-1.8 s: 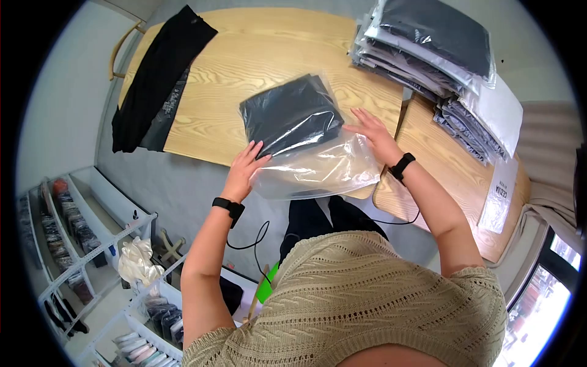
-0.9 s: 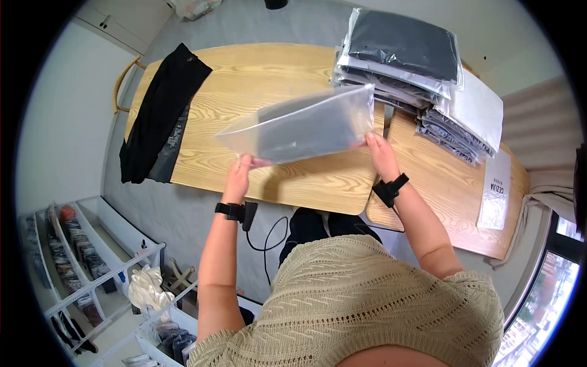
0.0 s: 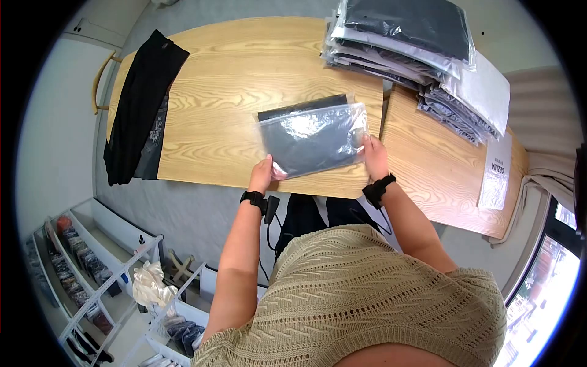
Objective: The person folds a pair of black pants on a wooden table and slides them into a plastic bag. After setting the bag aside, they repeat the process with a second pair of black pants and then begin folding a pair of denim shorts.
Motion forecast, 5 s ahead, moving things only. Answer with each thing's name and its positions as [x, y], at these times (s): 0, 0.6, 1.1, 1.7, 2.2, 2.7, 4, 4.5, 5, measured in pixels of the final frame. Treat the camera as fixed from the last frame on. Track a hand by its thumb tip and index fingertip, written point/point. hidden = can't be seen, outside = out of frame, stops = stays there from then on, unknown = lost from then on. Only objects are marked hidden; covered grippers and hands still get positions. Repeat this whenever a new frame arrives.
clear plastic bag with folded black pants: [310, 136] [309, 133] [308, 128] [307, 127] [309, 128] [307, 124] [308, 129] [309, 138] [286, 132]
left hand: [269, 152]/[277, 163] [269, 152]/[273, 162] [308, 137]/[302, 113] [307, 137]/[301, 113] [307, 137]/[302, 114] [310, 136]/[306, 113] [288, 173]/[289, 152] [260, 162]/[265, 153] [238, 154]/[235, 141]
right hand: [366, 135]/[361, 144] [308, 134]/[307, 115] [311, 131]/[307, 112] [310, 130]/[307, 113] [318, 140]/[315, 120] [315, 132]/[311, 114] [351, 149]/[348, 132] [363, 156]/[361, 137] [331, 127]/[331, 120]

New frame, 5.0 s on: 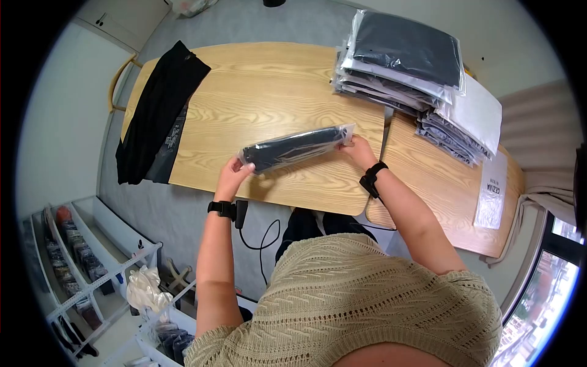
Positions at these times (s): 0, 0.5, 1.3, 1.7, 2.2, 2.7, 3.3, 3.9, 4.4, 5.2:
clear plastic bag with folded black pants: [297, 149] [303, 148] [310, 157] [309, 156] [309, 156] [307, 158] [306, 115] [408, 43] stops
left hand: [253, 164]/[250, 153] [263, 155]/[255, 155] [302, 165]/[306, 145] unknown
right hand: [337, 147]/[337, 141] [347, 143]/[347, 135] [318, 161]/[313, 143] [317, 158]/[313, 141] [321, 159]/[316, 138] [339, 168]/[342, 156] [384, 132]/[389, 120] [463, 75]/[474, 68] [468, 74]/[477, 74] [412, 127]/[413, 116]

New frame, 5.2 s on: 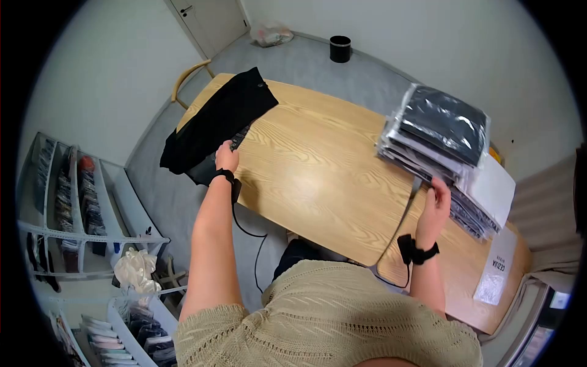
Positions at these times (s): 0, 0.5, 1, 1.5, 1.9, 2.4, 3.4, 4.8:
black pants with a waist button: [218, 119] [219, 120] [220, 119] [222, 123] [246, 149] [243, 153] [196, 246] outside
left hand: [234, 147]/[231, 138] [228, 139]/[225, 133] [221, 123]/[222, 122] [233, 141]/[236, 140] [255, 152]/[257, 150] [286, 125]/[287, 114] [118, 264]/[111, 260] [354, 322]/[369, 317]
right hand: [432, 188]/[434, 179] [335, 156]/[334, 153] [273, 144]/[272, 145] [286, 144]/[273, 159] [291, 168]/[295, 166] [289, 180]/[296, 175] [245, 270]/[241, 269] outside

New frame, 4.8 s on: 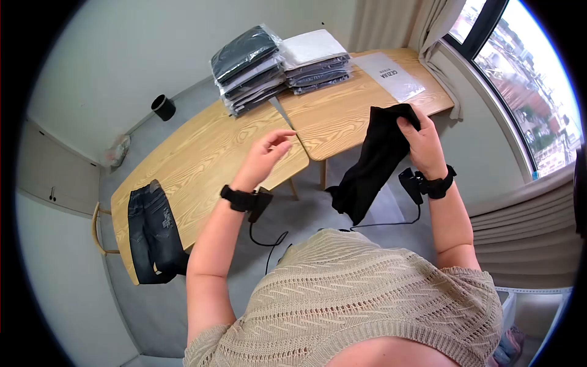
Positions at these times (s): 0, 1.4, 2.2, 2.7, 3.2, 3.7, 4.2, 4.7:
black pants with a waist button: [376, 161] [399, 207] [373, 194] [336, 173] [340, 160] [334, 162] [335, 159] [348, 168]
left hand: [287, 141]/[293, 132] [360, 160]/[368, 157] [261, 145]/[272, 152] [242, 117]/[256, 121] [332, 108]/[326, 120] [341, 118]/[338, 134] [334, 130]/[338, 96] [347, 134]/[344, 124]
right hand: [397, 117]/[391, 105] [474, 201]/[471, 191] [472, 179]/[464, 169] [435, 141]/[430, 135] [365, 121]/[360, 123] [339, 133]/[338, 122] [349, 128]/[339, 127] [365, 134]/[358, 124]

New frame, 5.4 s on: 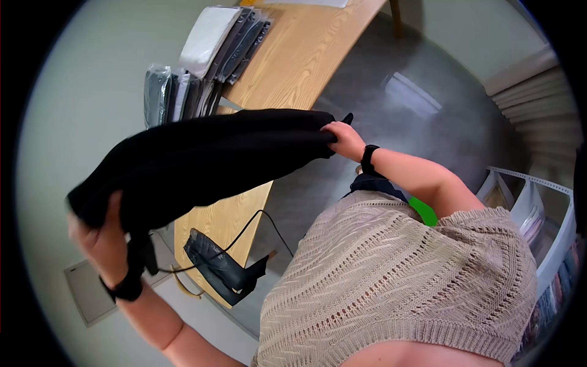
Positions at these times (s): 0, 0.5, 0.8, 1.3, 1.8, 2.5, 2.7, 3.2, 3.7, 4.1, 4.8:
black pants with a waist button: [202, 161] [177, 174] [195, 198] [211, 200] [234, 157] [236, 152] [229, 145] [252, 129] [260, 106] stops
right hand: [328, 139]/[324, 130] [331, 149]/[327, 145] [334, 153]/[332, 149] [372, 112]/[370, 110] [359, 13]/[356, 9] [277, 33]/[276, 31] [269, 29]/[264, 25] [317, 39]/[330, 33] [311, 24]/[317, 18] [288, 21]/[290, 17] [282, 19]/[286, 15]

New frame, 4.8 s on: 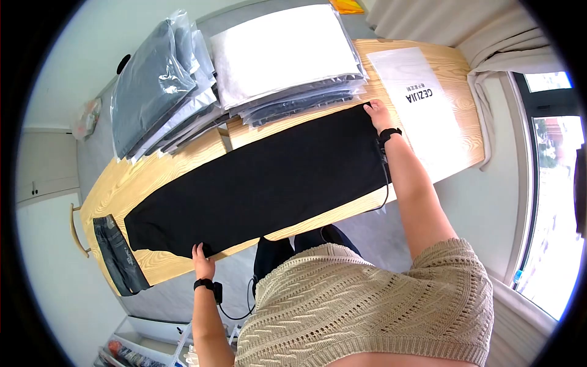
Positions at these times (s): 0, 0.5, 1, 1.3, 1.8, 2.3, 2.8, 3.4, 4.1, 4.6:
black pants with a waist button: [261, 183] [248, 195] [232, 207] [216, 209] [200, 216] [198, 219] [204, 215] [197, 217] [204, 215] [200, 221]
left hand: [208, 256]/[201, 241] [213, 255]/[201, 240] [197, 252]/[187, 245] [153, 252]/[148, 252] [141, 241]/[142, 238] [133, 233]/[131, 232] [138, 224]/[130, 220] [128, 218]/[123, 219] [184, 261]/[187, 253] [196, 260]/[195, 255]
right hand: [365, 103]/[371, 101] [380, 159]/[390, 166] [388, 160]/[393, 157] [273, 213]/[279, 212] [262, 211]/[273, 213] [262, 211]/[273, 213] [263, 212]/[273, 214] [263, 211]/[272, 214] [263, 211]/[274, 211] [223, 253]/[217, 240]

